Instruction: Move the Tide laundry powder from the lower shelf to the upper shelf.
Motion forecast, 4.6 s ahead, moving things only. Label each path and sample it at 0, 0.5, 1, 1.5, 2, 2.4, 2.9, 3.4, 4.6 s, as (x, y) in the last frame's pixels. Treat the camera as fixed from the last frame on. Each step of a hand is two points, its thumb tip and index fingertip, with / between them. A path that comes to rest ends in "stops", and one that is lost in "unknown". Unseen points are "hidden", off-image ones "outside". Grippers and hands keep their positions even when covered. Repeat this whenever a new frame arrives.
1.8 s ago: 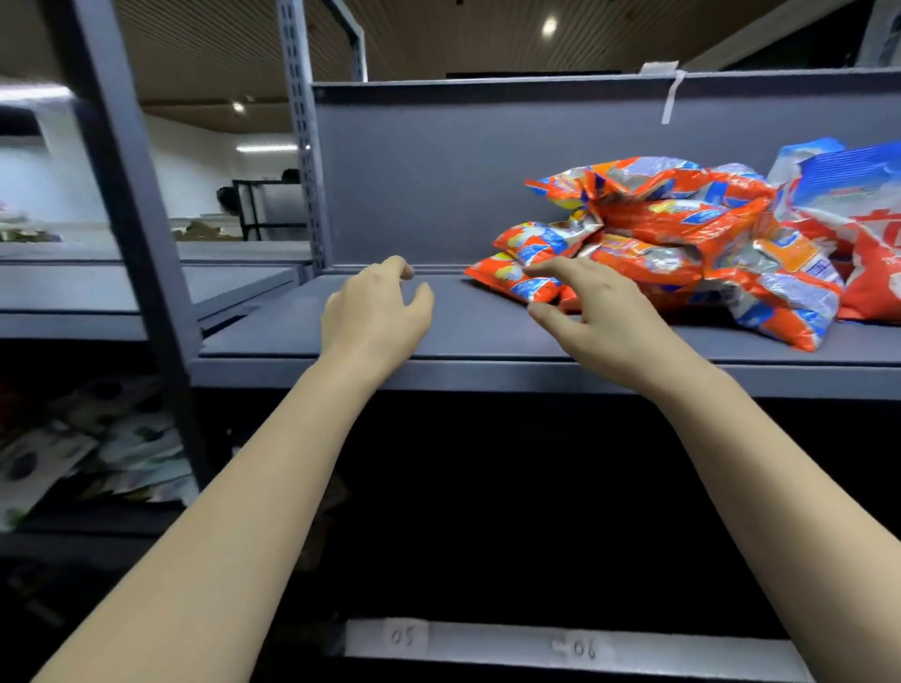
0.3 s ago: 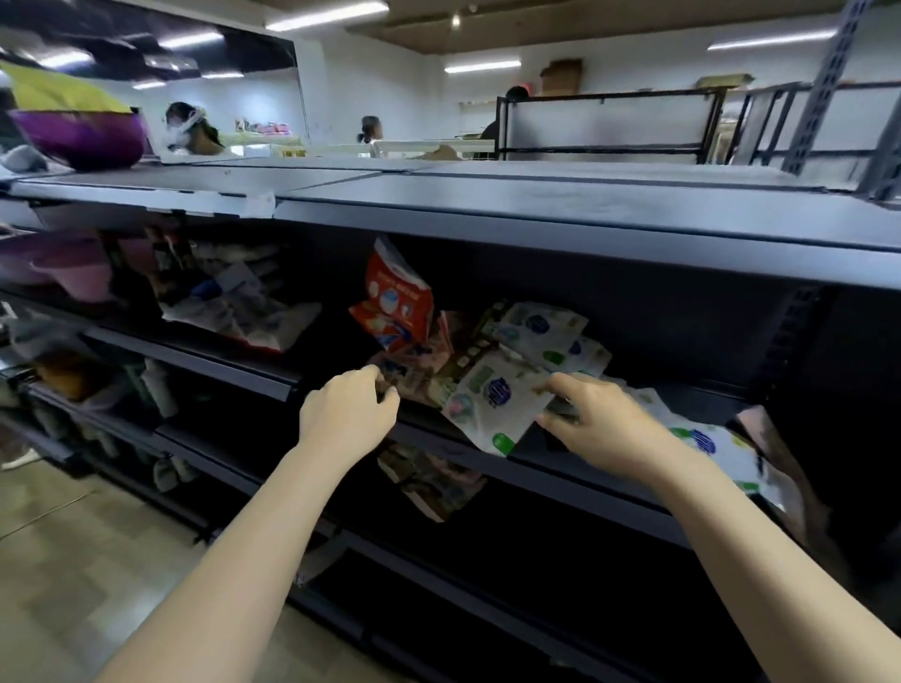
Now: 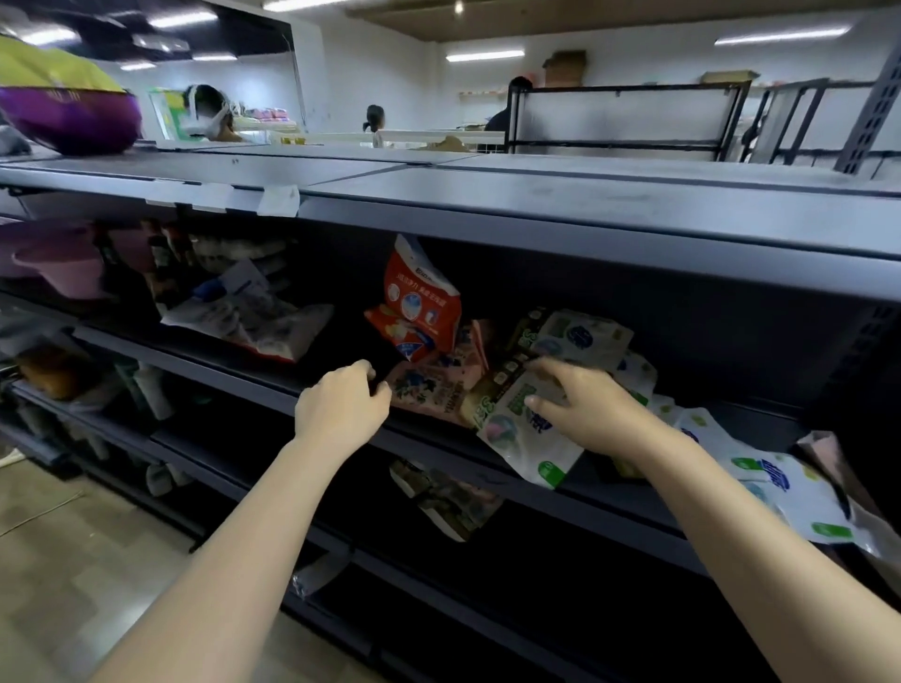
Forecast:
orange Tide laundry powder bag: (401, 335) (401, 335) (401, 335) (421, 323) (404, 334) (384, 324) (356, 308) (389, 346) outside
red, white and blue Liby detergent bag: (421, 293) (421, 293) (408, 283) (444, 305) (476, 322) (475, 324) (478, 329) (520, 349) hidden
left hand: (386, 374)/(374, 365) (343, 352)/(340, 356) (332, 335)/(331, 339) (402, 313)/(394, 311) (393, 317)/(374, 311) (361, 300)/(354, 301) (326, 292)/(331, 299) (359, 323)/(349, 336) outside
right hand: (525, 394)/(523, 358) (429, 325)/(460, 294) (436, 274)/(437, 291) (486, 285)/(479, 300) (514, 322)/(515, 339) (509, 315)/(513, 332) (520, 310)/(516, 327) (584, 337)/(569, 362) unknown

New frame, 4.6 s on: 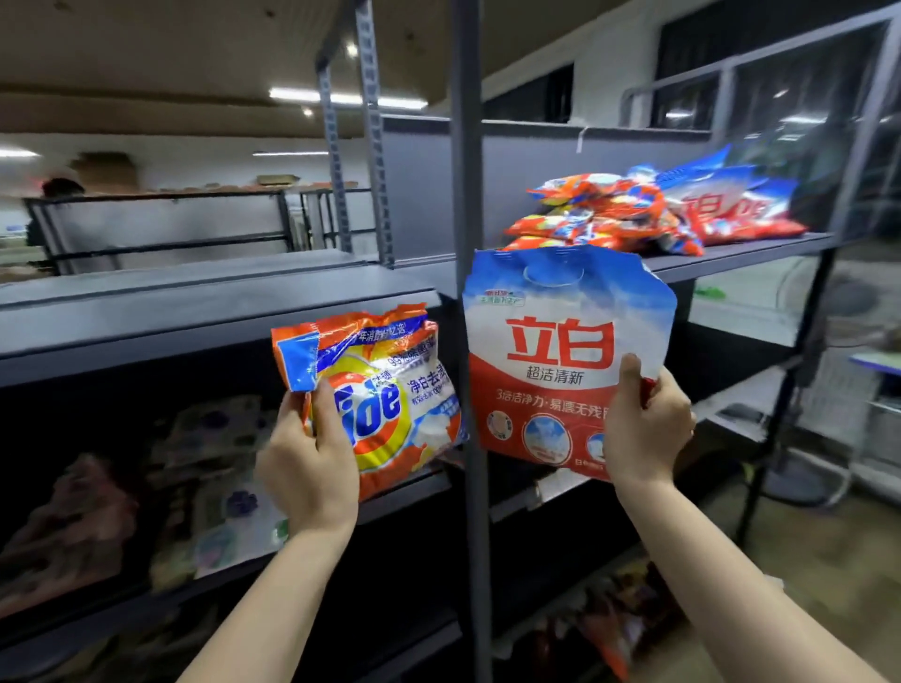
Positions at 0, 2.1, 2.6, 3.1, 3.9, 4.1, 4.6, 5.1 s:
orange Tide laundry powder bag: (372, 399) (606, 164) (594, 163) stops
red, white and blue Liby detergent bag: (560, 360) (846, 139) (678, 182) (676, 166) (676, 166) (676, 166) hidden hidden
left hand: (321, 377)/(320, 387) (632, 146)/(607, 129) (639, 170)/(611, 153) (653, 186)/(635, 175) (682, 237)/(669, 241) (678, 257)/(665, 261) (587, 363)/(569, 369) (441, 503)/(417, 516)
right hand: (632, 347)/(620, 364) (875, 143)/(860, 152) (701, 194)/(685, 194) (745, 173)/(738, 167) (727, 242)/(715, 233) (719, 259)/(706, 249) (650, 352)/(625, 337) (520, 456)/(488, 439)

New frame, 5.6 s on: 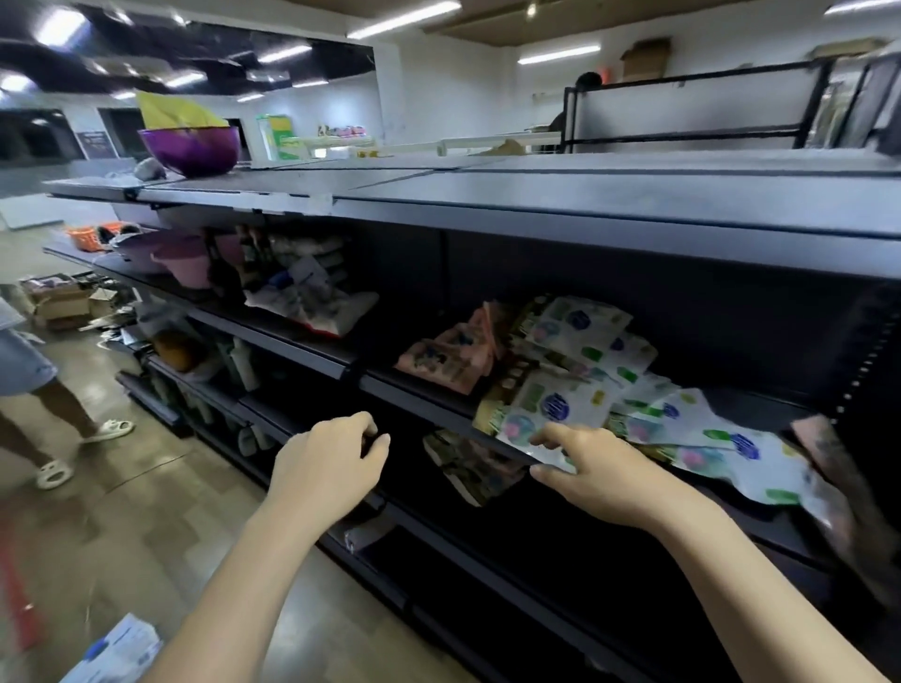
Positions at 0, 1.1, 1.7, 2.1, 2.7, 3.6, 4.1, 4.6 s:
red, white and blue Liby detergent bag: (313, 301) (313, 301) (324, 274) (333, 269) (445, 366) hidden hidden hidden
left hand: (388, 422)/(379, 422) (309, 317)/(293, 325) (303, 279)/(314, 285) (314, 288)/(326, 318) (406, 435)/(452, 402) outside outside unknown
right hand: (526, 462)/(525, 437) (388, 353)/(408, 346) (383, 357)/(404, 349) (358, 340)/(403, 339) (461, 374)/(465, 379) unknown

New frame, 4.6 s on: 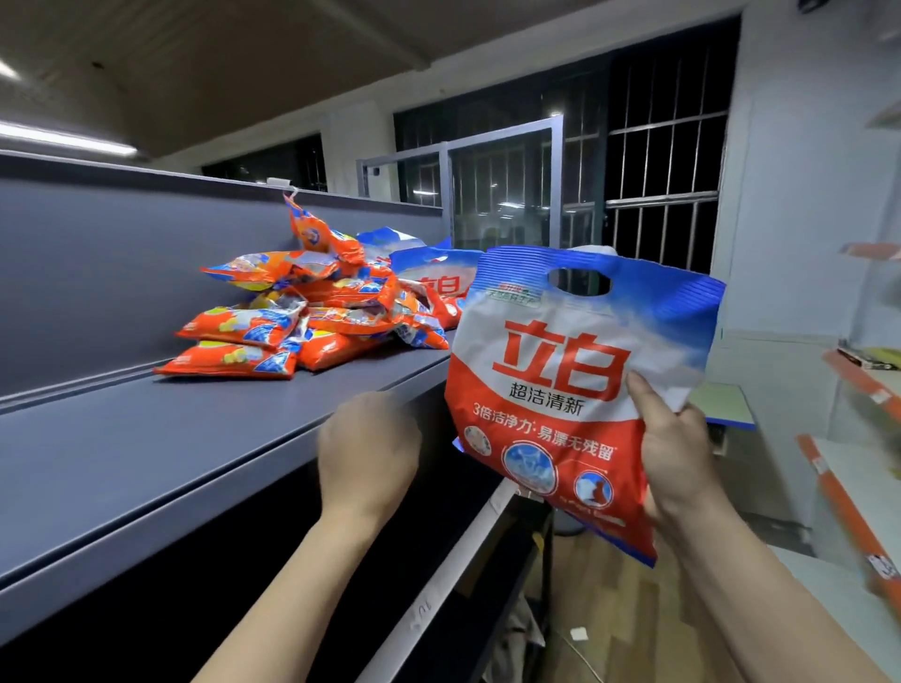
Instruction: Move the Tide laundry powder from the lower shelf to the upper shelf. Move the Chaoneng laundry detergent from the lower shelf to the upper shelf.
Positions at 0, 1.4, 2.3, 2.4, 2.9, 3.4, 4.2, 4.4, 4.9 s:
red, white and blue Liby detergent bag: (570, 387) (565, 229) (418, 220) (412, 221) (408, 238) stops
left hand: (408, 415)/(392, 398) (489, 329)/(482, 346) (483, 328)/(476, 337) (482, 328)/(476, 337) (483, 328)/(477, 336) (482, 326)/(472, 337) (486, 329)/(466, 340) (502, 346)/(480, 356) (502, 450)/(484, 466)
right hand: (624, 369)/(608, 370) (598, 225)/(584, 224) (450, 233)/(456, 222) (446, 246)/(445, 234) (447, 252)/(456, 239) (440, 257)/(432, 248) (504, 289)/(494, 278) (521, 322)/(509, 310) (529, 415)/(503, 403)

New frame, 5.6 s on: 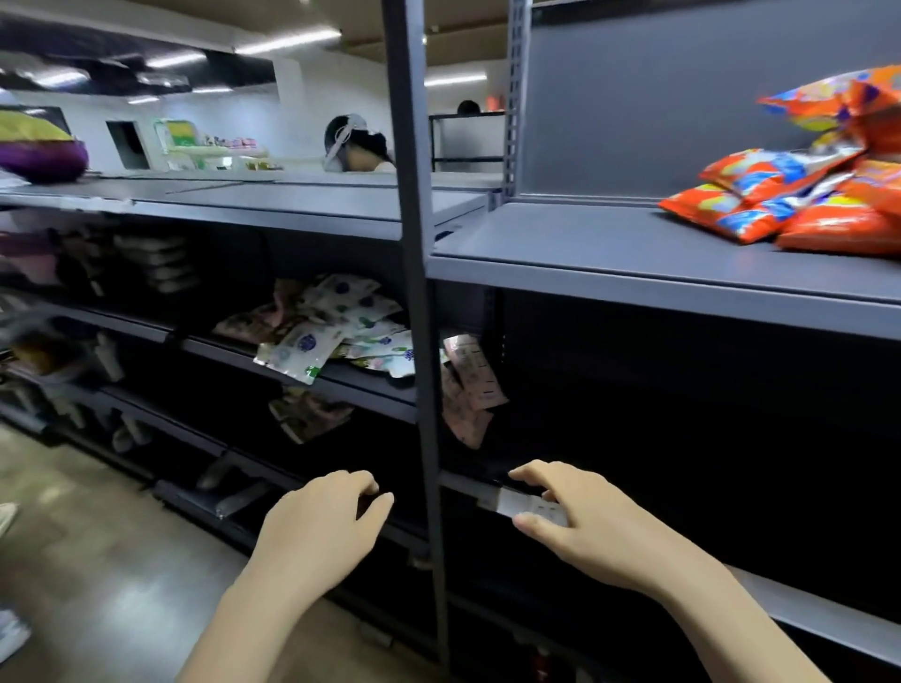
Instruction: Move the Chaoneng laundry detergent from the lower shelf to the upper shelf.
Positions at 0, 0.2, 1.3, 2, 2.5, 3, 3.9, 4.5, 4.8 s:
white and green Chaoneng detergent pouch: (300, 349) (300, 349) (300, 349) (310, 339) (311, 338) (322, 321) (414, 213) (520, 122) (600, 105)
white and green Chaoneng detergent pouch: (398, 362) (398, 362) (398, 362) (407, 348) (405, 331) (375, 321) (532, 178) (591, 218) (607, 215)
left hand: (394, 481)/(387, 481) (335, 451)/(332, 450) (277, 373)/(300, 336) (298, 369)/(311, 348) (288, 363)/(316, 339) (291, 337)/(296, 316) (321, 172)/(342, 172) (472, 109)/(477, 119) (557, 115)/(563, 106)
right hand: (511, 509)/(501, 463) (430, 475)/(428, 441) (377, 379)/(389, 359) (385, 357)/(402, 366) (392, 337)/(393, 331) (371, 317)/(368, 319) (517, 146)/(542, 148) (610, 213)/(601, 204) (616, 226)/(614, 209)

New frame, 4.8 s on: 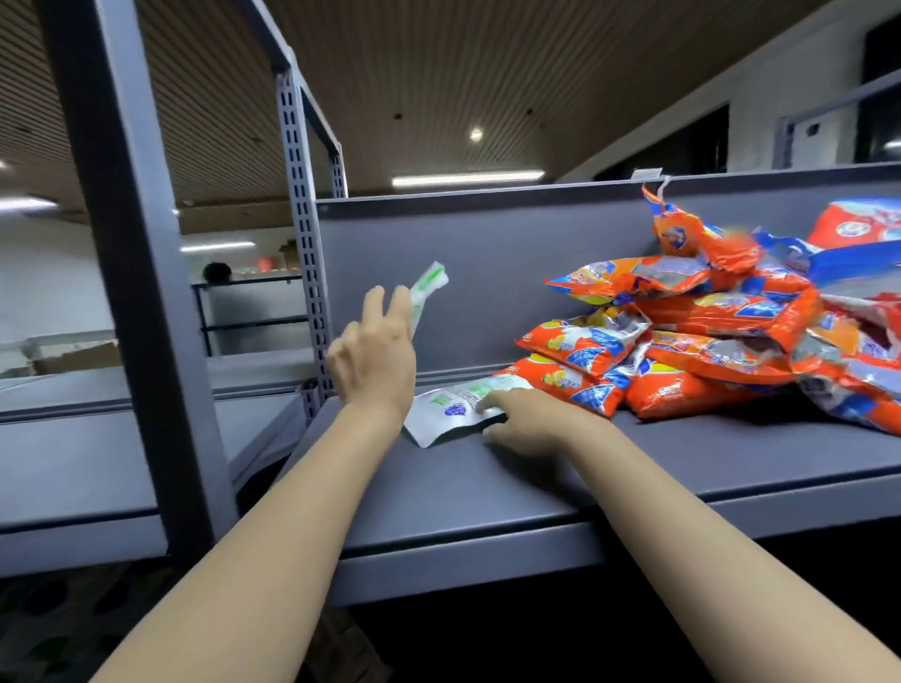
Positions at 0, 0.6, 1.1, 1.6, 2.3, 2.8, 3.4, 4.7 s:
white and green Chaoneng detergent pouch: (422, 296) (452, 386) (425, 393) stops
white and green Chaoneng detergent pouch: (47, 600) (47, 600) (47, 600) (47, 600) (47, 600) (51, 599) (24, 602) (274, 463)
white and green Chaoneng detergent pouch: outside outside outside outside outside outside (120, 650) (530, 384)
left hand: (393, 318)/(395, 307) (413, 397)/(398, 395) (307, 559)/(309, 582) outside outside/(5, 635) outside/(31, 622) outside (81, 480)/(125, 482)
right hand: (489, 427)/(474, 402) (486, 427)/(487, 398) (392, 562)/(400, 546) outside outside outside (142, 630)/(138, 658) (611, 373)/(593, 383)

